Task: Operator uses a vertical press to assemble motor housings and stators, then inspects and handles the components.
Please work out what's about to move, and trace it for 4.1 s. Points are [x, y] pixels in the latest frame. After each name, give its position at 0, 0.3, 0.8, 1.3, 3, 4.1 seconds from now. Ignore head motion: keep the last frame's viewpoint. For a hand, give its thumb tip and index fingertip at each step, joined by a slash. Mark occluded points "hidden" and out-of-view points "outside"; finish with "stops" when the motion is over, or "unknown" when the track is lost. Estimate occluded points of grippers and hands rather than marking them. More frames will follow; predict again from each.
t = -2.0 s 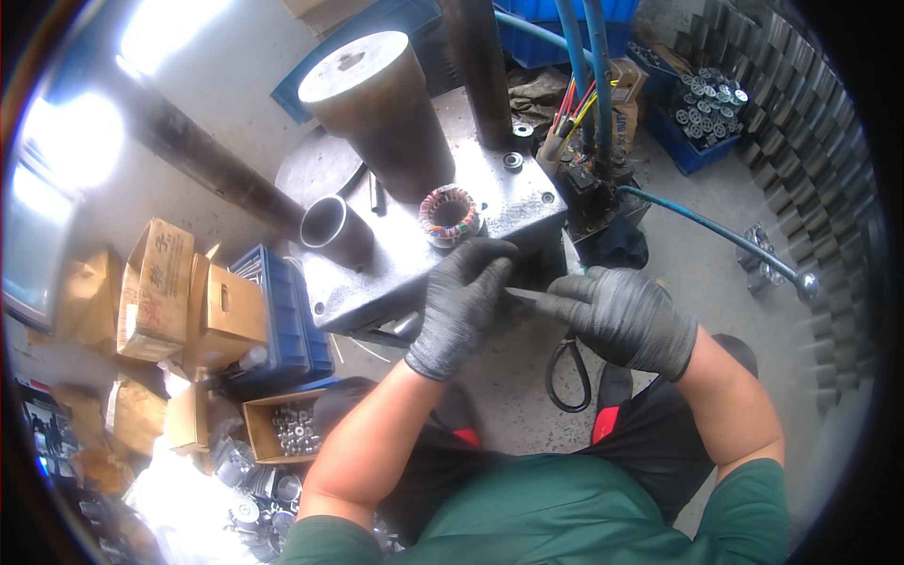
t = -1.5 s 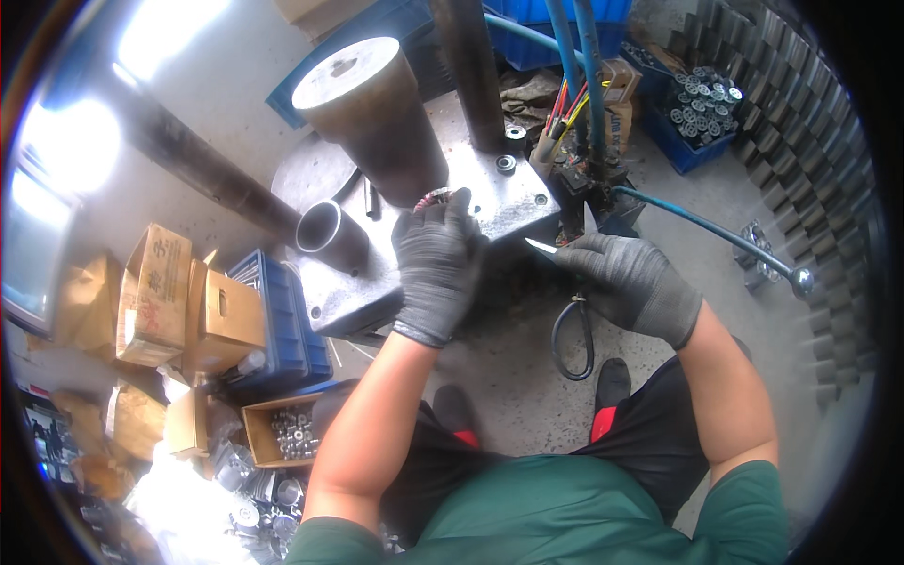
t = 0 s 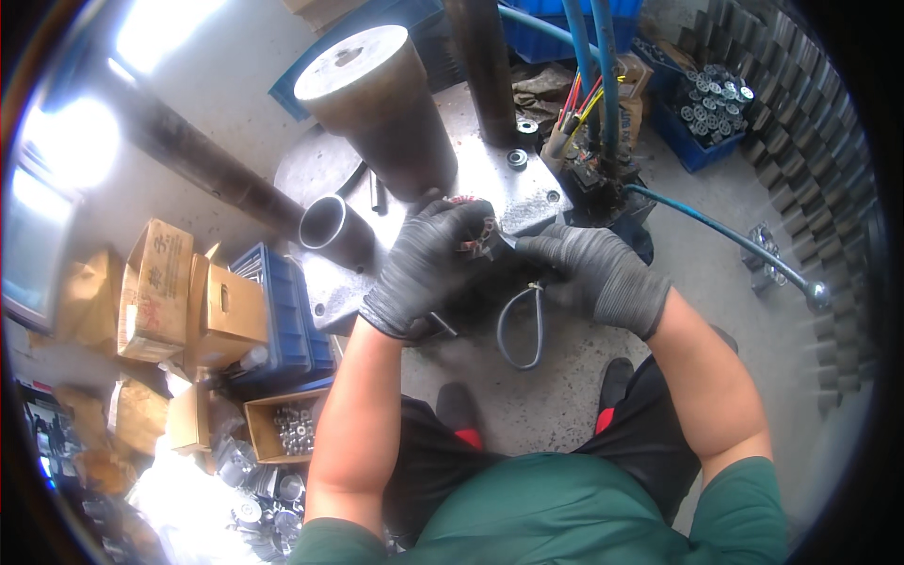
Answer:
large black-handled scissors: [538, 284] [537, 293] [523, 293] [526, 277] [552, 329] [575, 186]
copper-wound stator: [469, 226] [468, 220] [463, 215] [466, 215] [454, 213] [456, 220]
left hand: [487, 252]/[489, 211] [493, 248]/[488, 203] [483, 250]/[479, 205] [488, 231]/[481, 199] [494, 255]/[486, 231] [523, 271]/[506, 239]
right hand: [548, 278]/[514, 252] [543, 284]/[518, 257] [532, 287]/[503, 255] [540, 272]/[514, 239] [563, 317]/[526, 286] [567, 193]/[558, 152]

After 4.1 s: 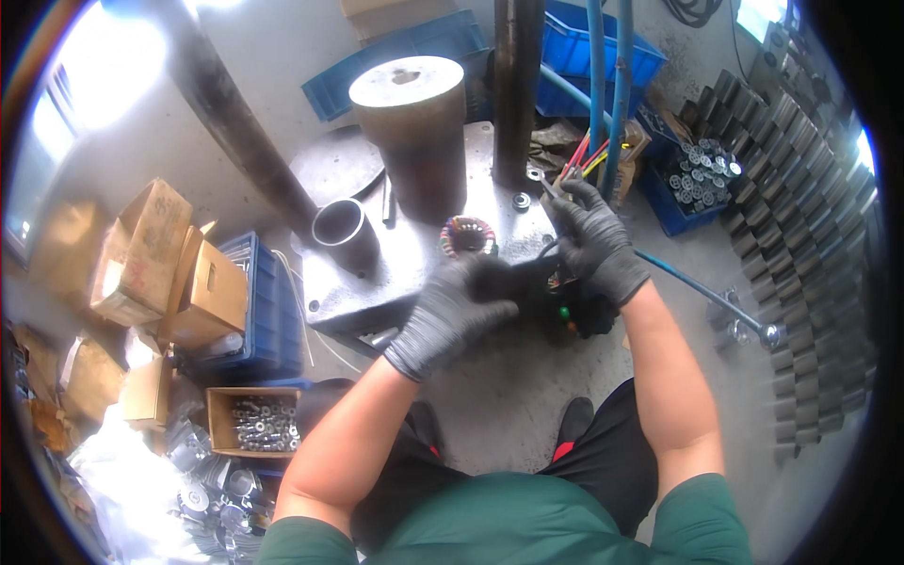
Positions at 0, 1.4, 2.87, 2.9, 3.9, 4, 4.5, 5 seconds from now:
large black-handled scissors: [561, 233] [564, 228] [521, 217] [519, 217] [561, 245] stops
copper-wound stator: [468, 240] [468, 240] [468, 240] [468, 240] [478, 222] [480, 226] [468, 232] [474, 230]
aluminium motor housing: hidden hidden [271, 534] [263, 527] [412, 243] stops
left hand: [510, 298]/[499, 268] [305, 350]/[304, 340] [297, 525]/[259, 508] [290, 517]/[251, 501] [405, 289]/[410, 256] [402, 289]/[404, 261] [411, 289]/[379, 231] [422, 286]/[369, 223]
right hand: [553, 238]/[552, 201] [595, 253]/[579, 238] [524, 258]/[518, 227] [511, 247]/[508, 215] [466, 231]/[491, 192] [468, 235]/[488, 200] [471, 248]/[477, 195] [479, 243]/[479, 215]

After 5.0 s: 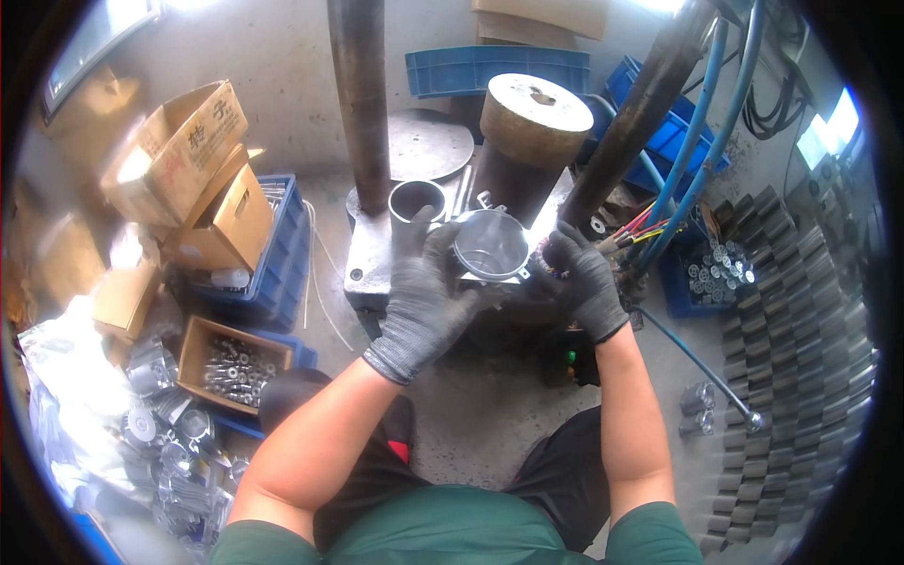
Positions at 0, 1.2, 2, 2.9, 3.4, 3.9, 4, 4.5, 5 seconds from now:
copper-wound stator: [552, 260] [549, 236] [545, 247] [553, 249] [554, 249] [650, 131] [625, 48] [578, 16] [584, 12]
aluminium motor housing: [492, 246] [543, 254] [541, 253] [532, 262] [527, 264] [585, 133] [573, 76] [551, 65] [555, 66]
left hand: [486, 293]/[459, 214] [543, 286]/[500, 204] [544, 290]/[504, 209] [538, 301]/[495, 220] [528, 287]/[498, 243] [546, 256]/[495, 190] [547, 253]/[500, 192] [552, 274]/[527, 228] [523, 255]/[497, 208]
right hand: [537, 271]/[546, 245] [586, 227]/[592, 185] [554, 245]/[569, 205] [580, 246]/[581, 216] [557, 256]/[567, 216] [628, 171]/[665, 96] [614, 104]/[632, 27] [573, 55]/[575, 7] [600, 58]/[614, 7]

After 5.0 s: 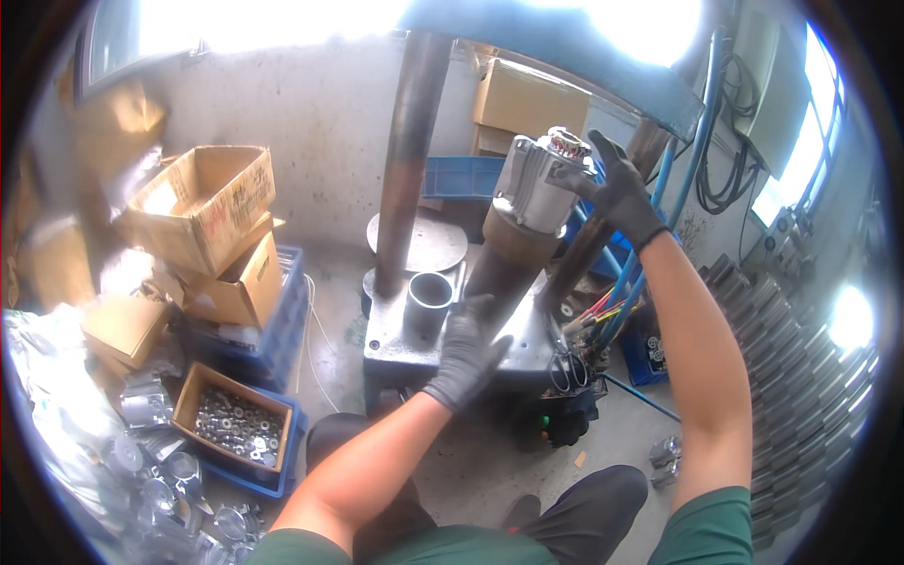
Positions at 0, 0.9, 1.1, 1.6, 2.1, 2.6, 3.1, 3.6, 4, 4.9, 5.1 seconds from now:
hollow steel sleeve: [428, 305] [409, 300] [406, 300] [511, 175] [558, 115] [540, 125] [541, 117] [542, 117] [540, 116] [546, 119] [562, 126]
blue press lever with ball knob: [646, 401] [669, 405] [679, 371] [688, 366] [718, 384] [712, 387] [703, 389] [684, 388] [674, 395] [657, 417] [668, 407]
left hand: [506, 333]/[486, 296] [432, 304]/[385, 275] [427, 300]/[402, 279] [524, 198]/[483, 144] [567, 101]/[556, 100] [542, 121]/[525, 106] [553, 147]/[525, 133] [548, 151]/[518, 128] [545, 146]/[512, 127] [563, 146]/[519, 115] [576, 135]/[523, 67]
right hand: [572, 181]/[587, 137] [668, 426]/[697, 402] [683, 353]/[712, 338] [680, 332]/[702, 318] [700, 344]/[702, 333] [692, 349]/[697, 333] [681, 366]/[682, 353] [656, 395]/[659, 384] [648, 426]/[649, 411] [638, 469]/[636, 465] [649, 445]/[646, 445]

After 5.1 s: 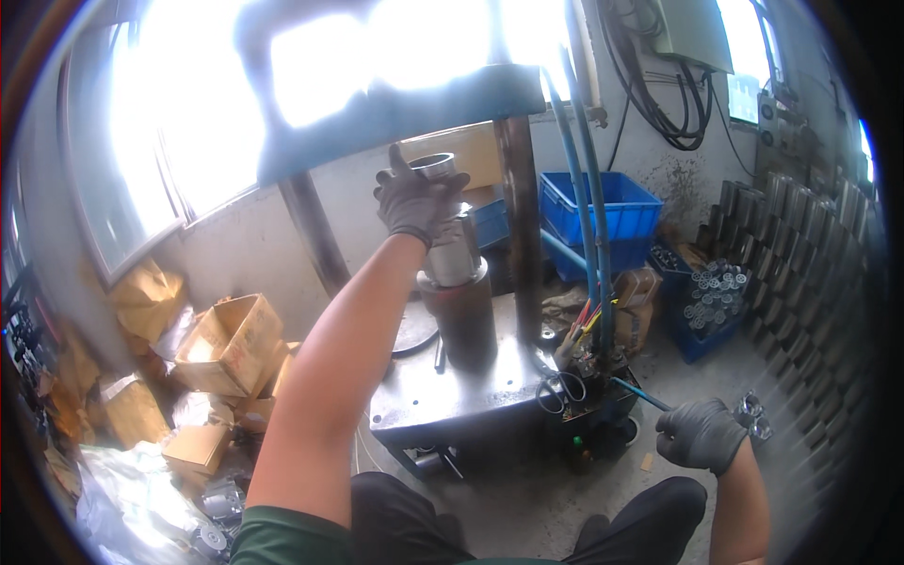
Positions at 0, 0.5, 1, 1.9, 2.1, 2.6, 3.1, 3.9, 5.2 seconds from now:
blue press lever with ball knob: [650, 398] [642, 390] [642, 390] [646, 409] [651, 421] [649, 422] [649, 421] [653, 411] [641, 385]
left hand: [455, 180]/[386, 151] [443, 186]/[375, 165] [442, 199]/[410, 187] [446, 201]/[415, 201] [455, 201]/[422, 204] [454, 201]/[418, 203] [456, 201]/[417, 204] stops
right hand: [666, 438]/[669, 436] [660, 424]/[662, 419] [661, 426]/[662, 420] [661, 465]/[664, 458] [658, 490]/[668, 487] [656, 482]/[671, 482] [656, 480]/[671, 479] [670, 463]/[670, 457] [674, 385]/[667, 363]

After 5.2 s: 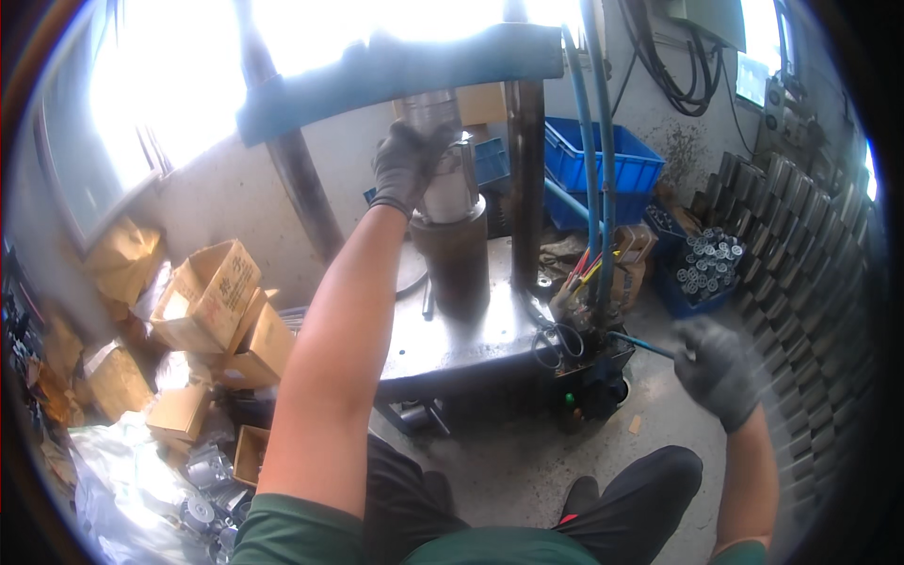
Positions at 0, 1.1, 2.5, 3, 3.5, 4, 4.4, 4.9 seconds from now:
hollow steel sleeve: [429, 117] [437, 117] [443, 131] stops
blue press lever with ball knob: [654, 349] [656, 376] stops
left hand: [463, 127]/[422, 143] [456, 130]/[409, 132] [448, 161]/[402, 153] [446, 160]/[410, 155] [445, 161]/[402, 156] [446, 161]/[402, 157] stops
right hand: [689, 354]/[683, 330] [675, 431]/[669, 417] [672, 445]/[675, 439] [681, 435]/[676, 422] [678, 435]/[673, 425] [677, 436]/[672, 426] [679, 431]/[673, 419] [680, 436]/[672, 428]

